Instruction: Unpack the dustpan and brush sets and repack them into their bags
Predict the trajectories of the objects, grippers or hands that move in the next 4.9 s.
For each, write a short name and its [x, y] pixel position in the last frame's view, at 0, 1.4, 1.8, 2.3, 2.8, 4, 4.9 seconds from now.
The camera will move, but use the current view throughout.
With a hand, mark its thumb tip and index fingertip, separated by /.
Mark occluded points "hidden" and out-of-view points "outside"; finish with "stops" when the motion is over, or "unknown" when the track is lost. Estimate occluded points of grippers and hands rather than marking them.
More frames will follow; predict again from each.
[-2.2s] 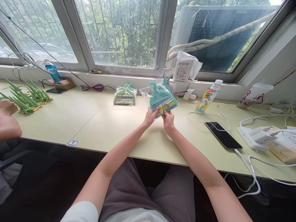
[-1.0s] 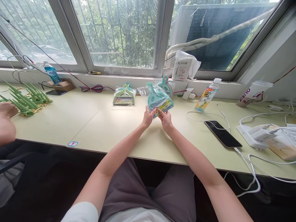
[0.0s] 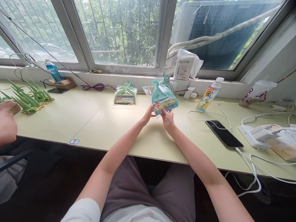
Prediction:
bagged teal dustpan and brush set: [164, 99] [158, 100] [151, 104] [155, 106] [158, 107] [146, 105] [123, 95]
left hand: [155, 104]/[158, 104] [153, 107]/[150, 102] [145, 107]/[146, 104] [150, 112]/[152, 110] [152, 115]/[154, 109] [131, 105]/[133, 109] [119, 101]/[119, 98]
right hand: [162, 107]/[165, 106] [161, 107]/[161, 106] [166, 111]/[166, 103] [169, 106]/[168, 107] [167, 109]/[170, 104] [153, 114]/[155, 111] [129, 102]/[133, 100]

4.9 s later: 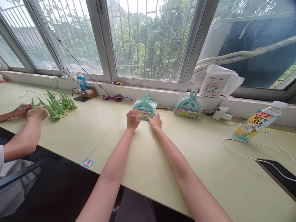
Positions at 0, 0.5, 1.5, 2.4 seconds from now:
teal dustpan: [188, 106] [189, 105] [185, 112] [178, 127]
teal hand brush: [188, 109] [189, 107] [184, 114] [177, 128]
clear plastic bag: [188, 107] [189, 106] [185, 113] [178, 130]
yellow paper label card: [187, 113] [188, 113] [183, 119] [179, 137]
left hand: [140, 116]/[140, 112] [143, 119]/[146, 116] [144, 115]/[144, 114] [174, 127]/[171, 124]
right hand: [149, 117]/[154, 115] [189, 115]/[192, 112] [193, 121]/[195, 122] [187, 140]/[186, 142]

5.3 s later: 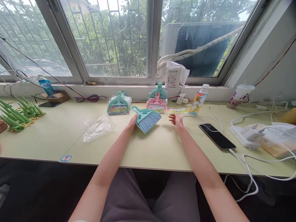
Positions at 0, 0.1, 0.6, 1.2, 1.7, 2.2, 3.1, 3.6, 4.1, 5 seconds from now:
teal dustpan: [147, 119] [148, 120] [155, 128] [142, 124] [140, 127] [140, 127] [148, 124] [163, 130] [163, 129] [151, 117]
teal hand brush: [148, 120] [149, 121] [151, 130] [168, 124] [166, 128] [167, 128] [167, 126] [165, 132] [165, 132] [152, 120]
yellow paper label card: [176, 112] [187, 117] [186, 122] stops
left hand: [138, 113]/[142, 116] [139, 114]/[143, 116] [150, 116]/[152, 120] [136, 114]/[138, 116] [129, 114]/[131, 117] [129, 115]/[130, 117] [137, 120]/[137, 122] [152, 125]/[152, 124] [147, 125]/[149, 127] [147, 118]/[147, 115]
right hand: [175, 114]/[171, 115] [186, 114]/[177, 115] [153, 119]/[154, 122] [168, 113]/[169, 119] [171, 115]/[171, 118] [171, 116]/[172, 119] [165, 120]/[166, 119] [157, 125]/[158, 124] [155, 127]/[157, 126] [174, 117]/[174, 113]

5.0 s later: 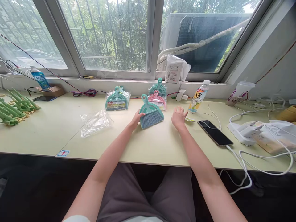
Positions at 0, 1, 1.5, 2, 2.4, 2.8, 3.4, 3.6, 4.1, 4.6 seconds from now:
teal dustpan: [150, 113] [149, 111] [148, 108] [154, 107] [157, 107] [157, 107] [153, 111] [148, 115] [150, 114] [149, 111]
teal hand brush: [151, 117] [149, 112] [148, 109] [155, 108] [158, 107] [158, 108] [153, 111] [149, 115] [150, 114] [150, 111]
clear plastic bag: [96, 123] [96, 123] [96, 123] [96, 123] [107, 116] [130, 113] [127, 114] [120, 111] [121, 104] [138, 100]
yellow paper label card: [188, 118] [151, 116] [148, 112] [158, 110] [161, 111] [160, 110] [155, 113] [152, 116] [154, 114] [153, 114]
left hand: [146, 114]/[145, 111] [148, 117]/[147, 110] [146, 114]/[145, 107] [129, 108]/[126, 104] [122, 113]/[121, 103] [135, 112]/[137, 105] [134, 118]/[135, 117] [129, 113]/[130, 115] [126, 108]/[128, 105] [137, 107]/[133, 101]
right hand: [173, 113]/[173, 110] [148, 123]/[149, 110] [152, 113]/[153, 110] [158, 112]/[159, 111] [161, 112]/[162, 111] [161, 112]/[162, 111] [158, 115]/[157, 113] [155, 117]/[154, 115] [156, 116]/[156, 114] [153, 115]/[154, 113]

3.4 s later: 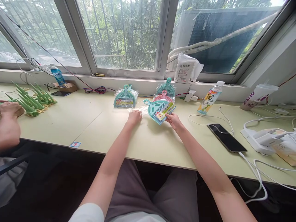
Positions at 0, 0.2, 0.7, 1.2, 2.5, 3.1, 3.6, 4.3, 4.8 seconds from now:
teal dustpan: [160, 110] [155, 114] [157, 113] [156, 110] [162, 104] [163, 103] [165, 104] [157, 105] [147, 114]
teal hand brush: [160, 110] [156, 114] [158, 113] [157, 110] [163, 105] [163, 105] [165, 105] [159, 106] [149, 115]
clear plastic bag: [135, 112] [128, 108] [130, 102] [147, 98] [159, 99] [162, 99] [164, 100] [154, 100] [144, 107]
yellow paper label card: [165, 112] [161, 115] [163, 113] [162, 113] [166, 109] [165, 109] [167, 108] [162, 110] [154, 118]
left hand: [141, 116]/[142, 115] [136, 111]/[137, 113] [134, 105]/[136, 103] [145, 105]/[142, 99] [157, 112]/[159, 110] [161, 116]/[156, 106] [164, 116]/[163, 111] [130, 97]/[148, 95] [136, 99]/[147, 95]
right hand: [165, 114]/[165, 112] [162, 116]/[162, 114] [163, 116]/[163, 113] [160, 114]/[161, 112] [164, 111]/[165, 110] [164, 112]/[166, 110] [166, 111]/[168, 109] [162, 112]/[164, 109] [155, 119]/[153, 115]

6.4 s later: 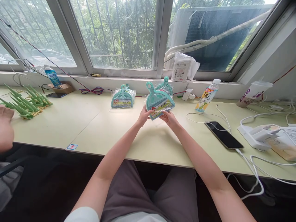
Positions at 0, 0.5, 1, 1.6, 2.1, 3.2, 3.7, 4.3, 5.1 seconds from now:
teal dustpan: [159, 103] [150, 107] [155, 108] [158, 106] [159, 101] [149, 110] [123, 102] [120, 100] [120, 99]
teal hand brush: [160, 105] [151, 108] [155, 110] [158, 108] [159, 103] [149, 112] [123, 103] [120, 101] [120, 101]
clear plastic bag: [159, 103] [150, 108] [155, 110] [158, 108] [159, 103] [149, 111] [123, 102] [120, 100] [120, 100]
yellow paper label card: [161, 109] [151, 111] [156, 113] [158, 113] [158, 108] [148, 116] [124, 107] [120, 105] [120, 104]
bagged pink dustpan and brush set: [162, 100] [162, 100] [162, 100] [162, 100] [162, 100] [162, 100] [162, 100] [162, 100] [157, 117]
left hand: [153, 111]/[151, 105] [143, 110]/[145, 108] [150, 115]/[152, 112] [152, 111]/[149, 104] [148, 108]/[151, 107] [119, 111]/[120, 108] [111, 105]/[114, 106] [124, 111]/[127, 109] [123, 110]/[125, 111]
right hand: [161, 110]/[162, 109] [165, 113]/[163, 108] [169, 108]/[168, 108] [168, 112]/[167, 109] [168, 110]/[170, 107] [155, 118]/[157, 115] [130, 109]/[132, 107] [130, 103]/[134, 100] [168, 115]/[167, 115]

